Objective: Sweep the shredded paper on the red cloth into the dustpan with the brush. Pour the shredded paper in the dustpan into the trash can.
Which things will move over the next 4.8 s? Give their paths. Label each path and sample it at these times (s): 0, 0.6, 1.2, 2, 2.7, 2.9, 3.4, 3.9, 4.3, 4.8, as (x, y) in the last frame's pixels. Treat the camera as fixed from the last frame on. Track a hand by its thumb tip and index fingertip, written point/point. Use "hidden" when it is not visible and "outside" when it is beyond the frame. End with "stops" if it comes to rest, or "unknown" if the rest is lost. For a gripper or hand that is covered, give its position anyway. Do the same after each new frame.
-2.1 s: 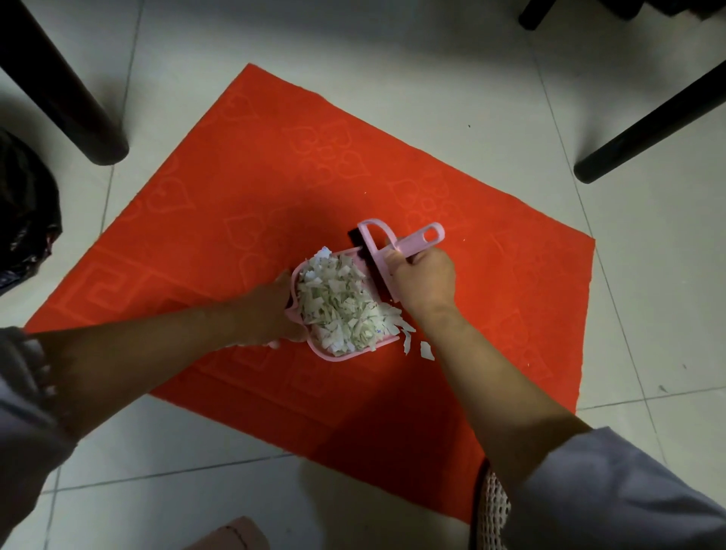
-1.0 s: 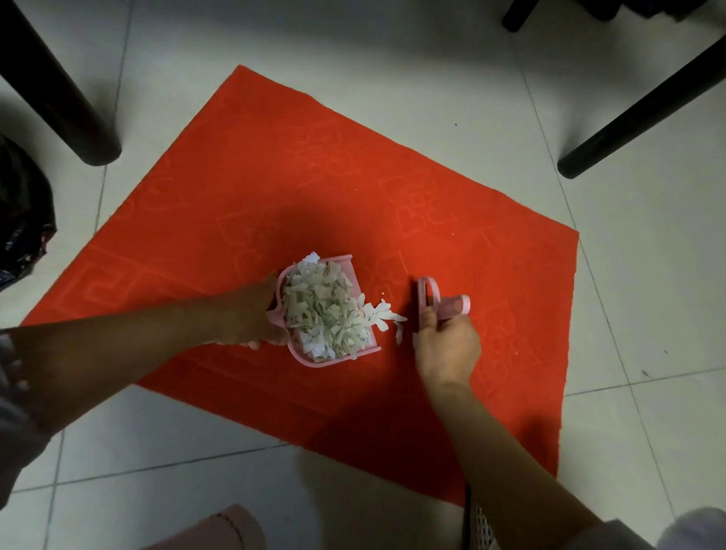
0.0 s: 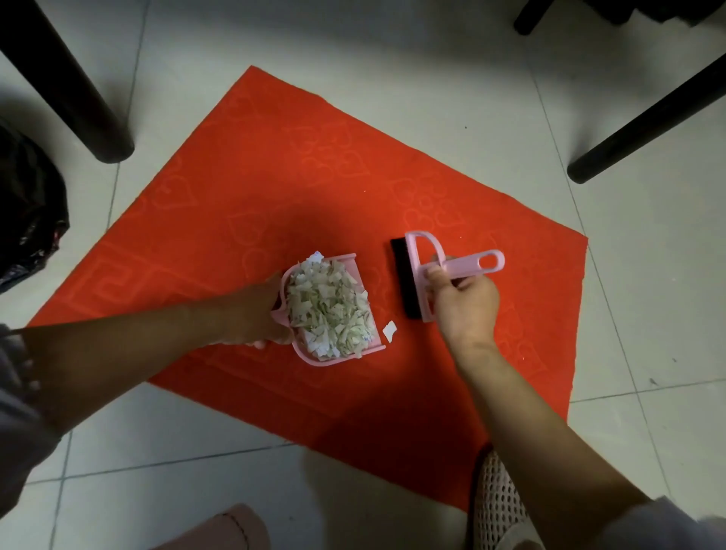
pink dustpan: (327, 311) (321, 310) (313, 310) (246, 293) (238, 288) (237, 288) (107, 236) outside outside outside
pink hand brush: (427, 273) (431, 283) (414, 286) (388, 257) (302, 228) (288, 214) (175, 66) hidden hidden outside
shredded paper: (328, 308) (328, 308) (328, 308) (229, 292) (215, 279) (212, 282) (34, 232) hidden hidden outside
left hand: (292, 339)/(302, 273) (284, 340)/(295, 276) (280, 341)/(289, 276) (211, 328)/(220, 268) (206, 321)/(209, 258) (205, 326)/(205, 262) (66, 301)/(70, 235) outside outside outside
right hand: (430, 260)/(430, 294) (432, 269)/(429, 304) (417, 271)/(419, 309) (390, 251)/(401, 252) (301, 218)/(315, 243) (277, 200)/(297, 238) (193, 56)/(159, 81) unknown

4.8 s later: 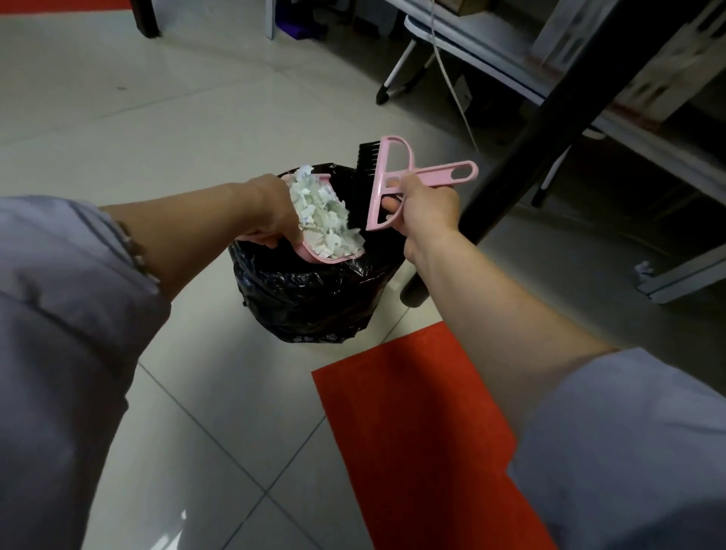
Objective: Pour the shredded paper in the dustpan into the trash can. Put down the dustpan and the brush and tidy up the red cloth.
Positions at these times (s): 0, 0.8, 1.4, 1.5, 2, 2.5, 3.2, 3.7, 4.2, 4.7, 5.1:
pink dustpan: (320, 219) (308, 224) (307, 208) (315, 205) (409, 226) (487, 307) (284, 441) (254, 451) (267, 476) stops
pink hand brush: (392, 183) (324, 204) (340, 213) (384, 205) (446, 232) (528, 329) (292, 454) (262, 463) (285, 486) stops
red cloth: (420, 442) (420, 442) (420, 442) (420, 442) (420, 442) (420, 442) (420, 442) (538, 535) (537, 528) (548, 526) (565, 507)
shredded paper: (322, 215) (343, 259) (343, 259) (343, 259) (343, 259) (343, 259) hidden hidden hidden hidden hidden
left hand: (302, 245)/(288, 225) (273, 224)/(269, 223) (272, 219)/(268, 217) (275, 221)/(273, 214) (395, 210)/(402, 250) (448, 335)/(452, 340) (242, 451)/(237, 462) (239, 407)/(221, 377) (361, 409)/(347, 355) (360, 392)/(376, 391) (402, 407)/(405, 425)
right hand: (406, 183)/(395, 182) (347, 212)/(341, 208) (364, 210)/(356, 210) (394, 202)/(384, 204) (430, 249)/(428, 223) (506, 352)/(507, 319) (349, 496)/(335, 469) (365, 489)/(362, 466) (428, 548)/(451, 509) outside/(462, 506) outside/(468, 526)

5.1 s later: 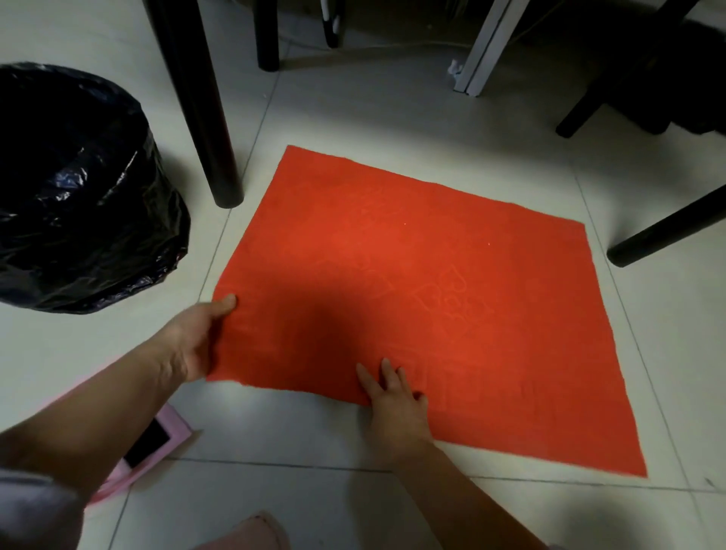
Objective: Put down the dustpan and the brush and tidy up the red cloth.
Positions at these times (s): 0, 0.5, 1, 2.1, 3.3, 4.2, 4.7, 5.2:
red cloth: (417, 295) (417, 291) (421, 285) (427, 307) (444, 303) (430, 307) stops
left hand: (238, 300)/(254, 314) (250, 321)/(240, 320) (269, 226)/(274, 229) (368, 349)/(380, 305) (467, 399)/(439, 331) (496, 371)/(471, 314) (480, 337)/(466, 286) (478, 336)/(467, 272)
right hand: (377, 405)/(358, 360) (364, 430)/(372, 389) (367, 339)/(391, 300) (489, 374)/(494, 330) (620, 367)/(617, 364) (532, 374)/(535, 337) (518, 269)/(521, 246) (553, 240)/(572, 231)

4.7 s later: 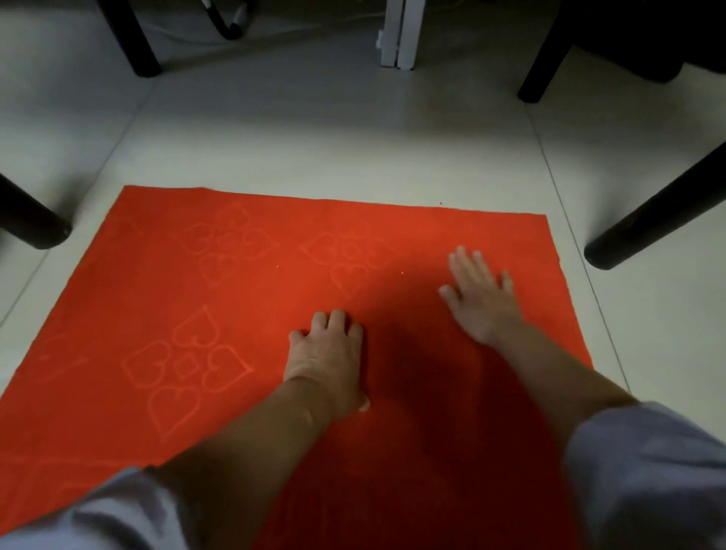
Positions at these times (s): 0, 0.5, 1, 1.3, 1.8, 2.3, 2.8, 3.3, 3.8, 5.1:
left hand: (369, 398)/(357, 322) (369, 395)/(360, 302) (265, 280)/(250, 242) (210, 240)/(160, 213) (186, 391)/(120, 349) (165, 446)/(89, 393) (231, 486)/(153, 419) (193, 530)/(93, 485) (192, 527)/(94, 483) (186, 534)/(91, 488)
right hand: (442, 287)/(450, 254) (499, 240)/(530, 224) (279, 274)/(297, 228) (275, 279)/(296, 228) (277, 273)/(298, 226) (164, 490)/(183, 420) outside/(382, 495) outside/(557, 549) outside/(564, 543) (499, 548)/(570, 544)

